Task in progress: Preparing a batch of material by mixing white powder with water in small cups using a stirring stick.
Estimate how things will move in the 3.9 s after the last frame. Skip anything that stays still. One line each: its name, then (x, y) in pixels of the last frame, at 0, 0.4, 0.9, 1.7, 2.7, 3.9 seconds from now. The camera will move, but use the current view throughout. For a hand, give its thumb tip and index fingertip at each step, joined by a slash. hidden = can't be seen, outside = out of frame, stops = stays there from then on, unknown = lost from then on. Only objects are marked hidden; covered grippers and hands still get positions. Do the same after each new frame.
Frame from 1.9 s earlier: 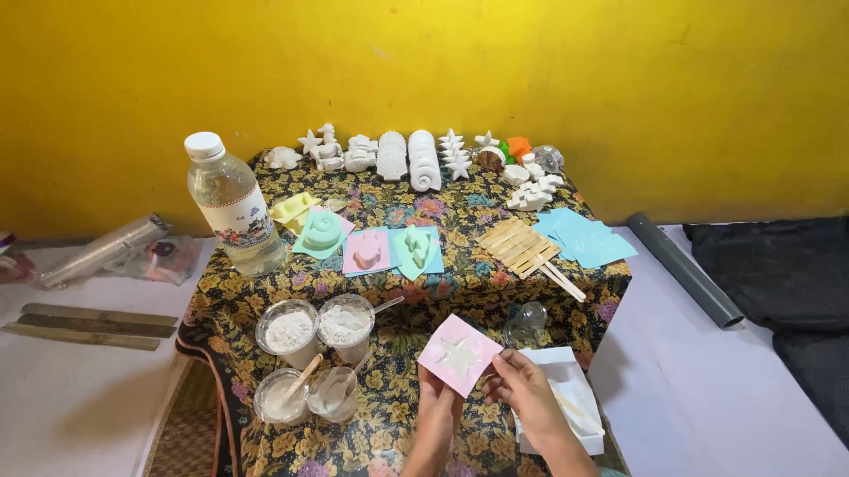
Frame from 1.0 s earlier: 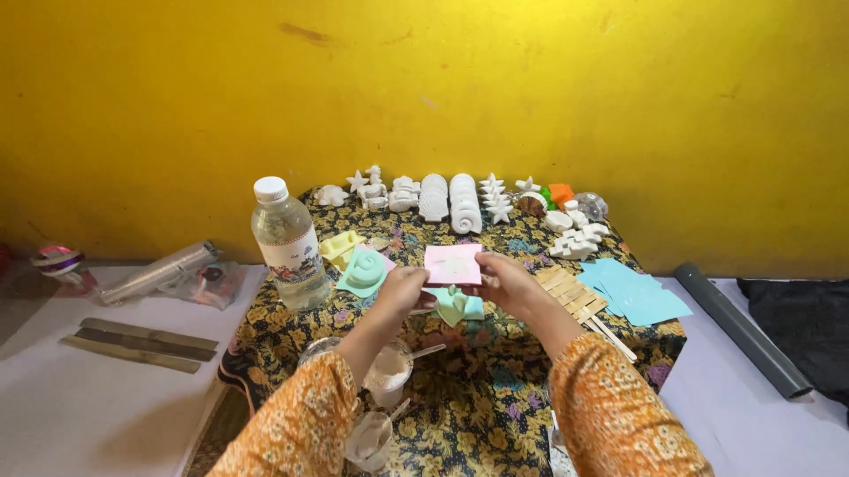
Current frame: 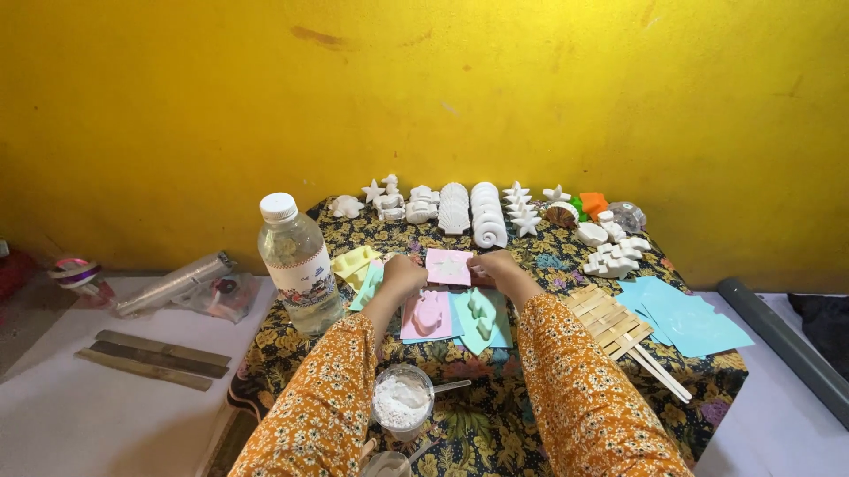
small clear mixing cup: (387, 466) (387, 466) (392, 468) outside (434, 468) (434, 470)
clear plastic spoon: (444, 387) (444, 387) (444, 387) (444, 387) (433, 403) (438, 389)
clear plastic spoon: (418, 454) (418, 454) (418, 454) outside (448, 467) (450, 458)
left hand: (417, 282)/(420, 280) (465, 290)/(467, 277) outside outside outside/(416, 454) outside/(402, 462)
right hand: (465, 265)/(473, 261) (488, 272)/(497, 256) outside/(419, 456) outside/(470, 428) (444, 395)/(438, 406) (477, 376)/(460, 388)

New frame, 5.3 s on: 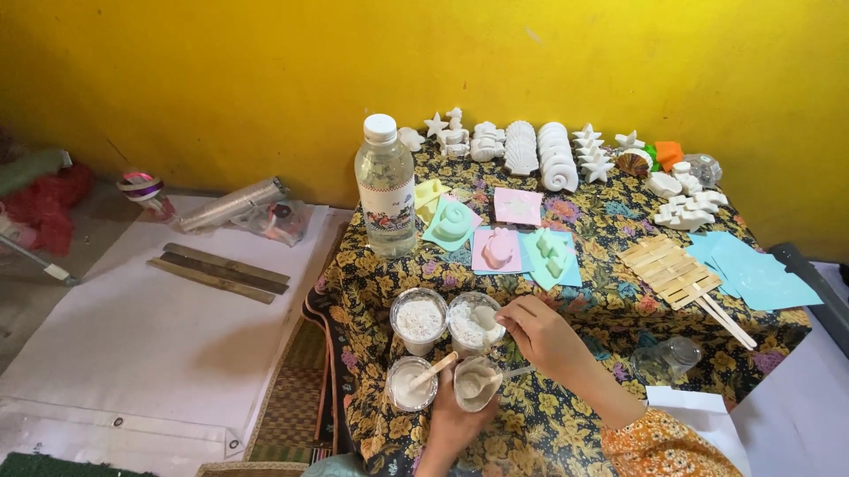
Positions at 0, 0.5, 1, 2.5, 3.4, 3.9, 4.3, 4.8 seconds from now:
clear plastic spoon: (494, 319) (489, 323) (495, 322) (499, 362) (490, 317) (501, 312) (507, 317) (506, 358)
left hand: (499, 398)/(471, 363) (499, 401)/(465, 360) (498, 403)/(452, 349) (494, 396)/(466, 356) (500, 400)/(476, 365) (499, 395)/(460, 348) (497, 394)/(470, 360) (500, 394)/(471, 355)
right hand: (503, 323)/(498, 318) (511, 317)/(501, 318) (509, 312)/(502, 326) (521, 341)/(510, 352) (505, 315)/(495, 313) (533, 297)/(519, 308) (555, 300)/(538, 311) (532, 343)/(517, 354)

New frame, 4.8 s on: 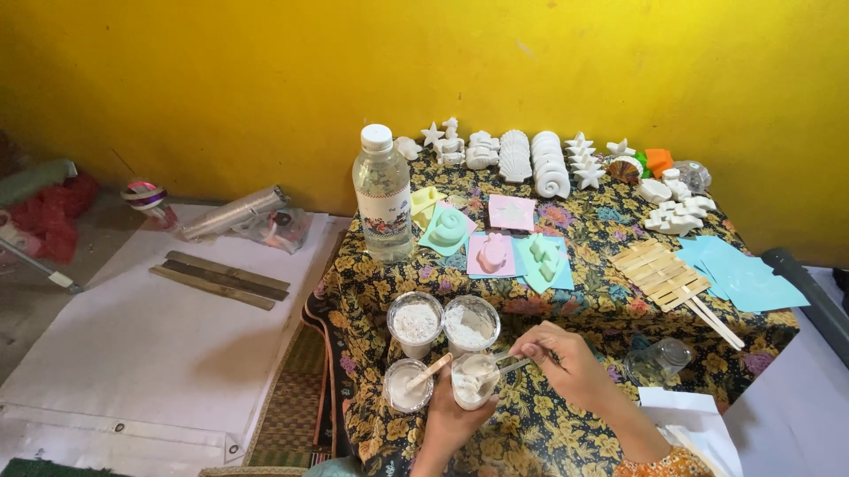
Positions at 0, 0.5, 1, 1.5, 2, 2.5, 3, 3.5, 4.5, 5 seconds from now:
small clear mixing cup: (474, 380) (496, 403) (493, 405) (496, 400) (509, 395) stops
clear plastic spoon: (501, 360) (485, 308) (488, 307) stops
clear plastic spoon: (504, 370) (525, 396) (519, 397) (513, 397) (529, 382) stops
clear plastic water bottle: (383, 197) (383, 197) (380, 197) (404, 198) (648, 372) (606, 410) (592, 417) (592, 458) stops
white bottle cap: (375, 136) (375, 136) (372, 137) (413, 120) (713, 299) (639, 388) (618, 370) (458, 416) (477, 422) (484, 418)
left hand: (496, 397)/(468, 359) (514, 418)/(481, 392) (517, 421)/(472, 395) (517, 408)/(469, 389) (532, 413)/(469, 379) (652, 434)/(665, 364) (646, 384)/(621, 344) (443, 405)/(465, 401) (466, 418)/(478, 410) (479, 414)/(486, 405)
right hand: (526, 346)/(512, 356) (483, 297)/(482, 285) (356, 219)/(414, 170) (377, 215)/(414, 151) (628, 403)/(657, 336) (575, 439)/(612, 381) (568, 444)/(608, 377) outside/(589, 406) outside/(584, 411) outside/(581, 403)

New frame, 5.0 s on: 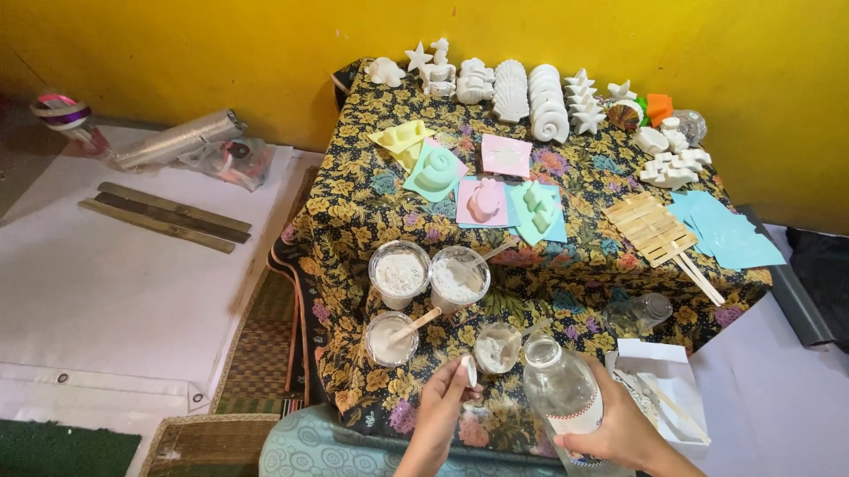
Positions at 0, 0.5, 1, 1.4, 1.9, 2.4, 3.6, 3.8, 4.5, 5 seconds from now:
small clear mixing cup: (497, 350) (497, 350) (497, 350) (497, 350) (497, 350) (497, 350) (512, 370) stops
clear plastic spoon: (521, 334) (521, 334) (521, 334) (521, 334) (521, 334) (521, 334) (531, 381) (527, 381) (538, 373) (532, 381)
clear plastic water bottle: (568, 411) (547, 380) (455, 202) (378, 132) (365, 123) (360, 130) stops
white bottle cap: (470, 371) (577, 320) (478, 89) (381, 60) (358, 46) (353, 52) stops
left hand: (465, 367)/(470, 357) (595, 337)/(588, 304) (490, 99)/(497, 84) (383, 58)/(367, 11) (372, 48)/(349, 40) (419, 418)/(424, 411) (535, 398)/(508, 344) (534, 397)/(510, 347) (525, 383)/(497, 341) (531, 386)/(502, 342)
right hand: (555, 432)/(564, 355) (529, 405)/(555, 320) (432, 231)/(475, 136) (344, 146)/(399, 87) (338, 137)/(384, 77) (593, 292)/(595, 274) (555, 393)/(532, 390) (545, 392)/(524, 387) (545, 382)/(537, 371) (539, 396)/(529, 383)

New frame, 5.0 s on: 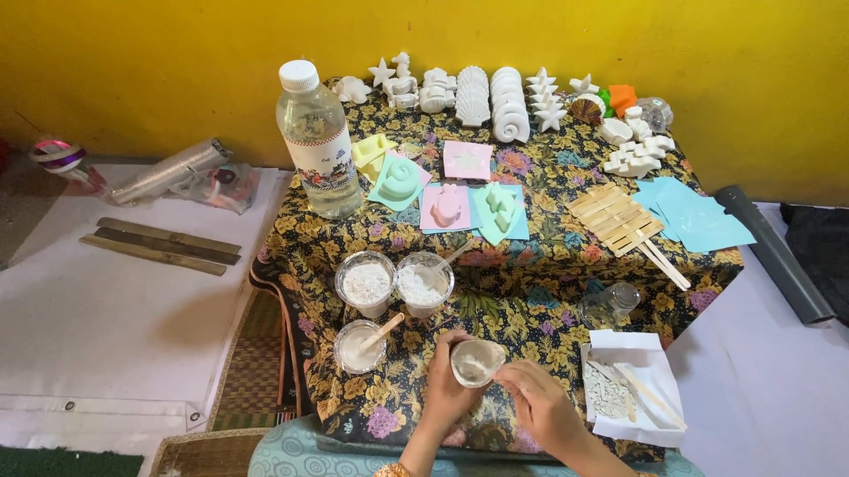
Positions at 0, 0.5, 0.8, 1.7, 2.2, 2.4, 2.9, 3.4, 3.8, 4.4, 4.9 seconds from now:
small clear mixing cup: (475, 363) (475, 366) (476, 367) (443, 363) (453, 353) (453, 352) (456, 357) stops
clear plastic spoon: (490, 370) (485, 373) (480, 364) (474, 347) (471, 338) (474, 334) (463, 335) (451, 335) (450, 339) stops
wooden stirring stick: (382, 331) (382, 331) (382, 331) (382, 331) (355, 345) (355, 348) (392, 321) (490, 342) (465, 353) (464, 355) (470, 369)
left hand: (497, 376)/(469, 336) (496, 380)/(470, 338) (498, 379)/(472, 339) (469, 351)/(453, 341) (478, 345)/(472, 332) (482, 344)/(479, 333) (462, 347)/(473, 322) (456, 326)/(457, 322) (449, 336)/(453, 332) stops
right hand: (505, 385)/(494, 373) (512, 386)/(491, 387) (497, 380)/(483, 376) (439, 337)/(433, 304) (349, 341)/(345, 331) (350, 353)/(345, 338) (408, 313)/(404, 321) (498, 346)/(486, 342) (473, 368)/(461, 364) (481, 368)/(465, 364) (481, 372)/(467, 374)

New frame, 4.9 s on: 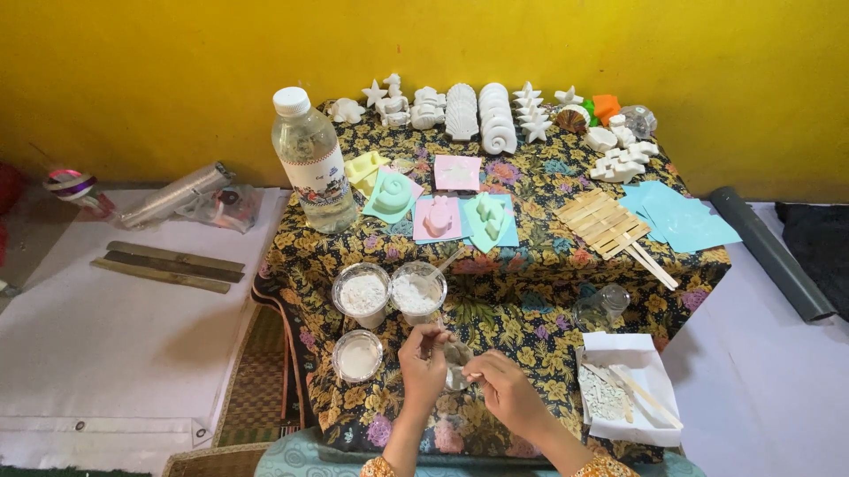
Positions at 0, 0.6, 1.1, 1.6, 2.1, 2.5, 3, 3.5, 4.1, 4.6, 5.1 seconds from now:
clear plastic spoon: (448, 347) (451, 350) (450, 356) (449, 385) (448, 384) (447, 384) (445, 383) (442, 386) (442, 384) (436, 367) (427, 370)
wooden stirring stick: (468, 372) (467, 361) (488, 361) (465, 370) (471, 373) (464, 364) (463, 358) (462, 356) (468, 355) (467, 353) (496, 320)
left hand: (442, 342)/(446, 335) (448, 338)/(450, 334) (444, 369)/(448, 355) (450, 403)/(453, 399) (453, 402)/(453, 398) (452, 404)/(452, 399) (449, 403)/(449, 400) (447, 398)/(446, 398) (448, 395)/(448, 396) (437, 374)/(438, 363) (446, 384)/(419, 353)
right hand: (479, 375)/(465, 377) (482, 366)/(468, 367) (495, 360)/(488, 356) (464, 376)/(459, 367) (471, 377)/(467, 371) (466, 372)/(461, 364) (466, 365)/(459, 358) (467, 361)/(462, 359) (467, 361)/(460, 356) (475, 357)/(470, 352) (516, 306)/(505, 309)

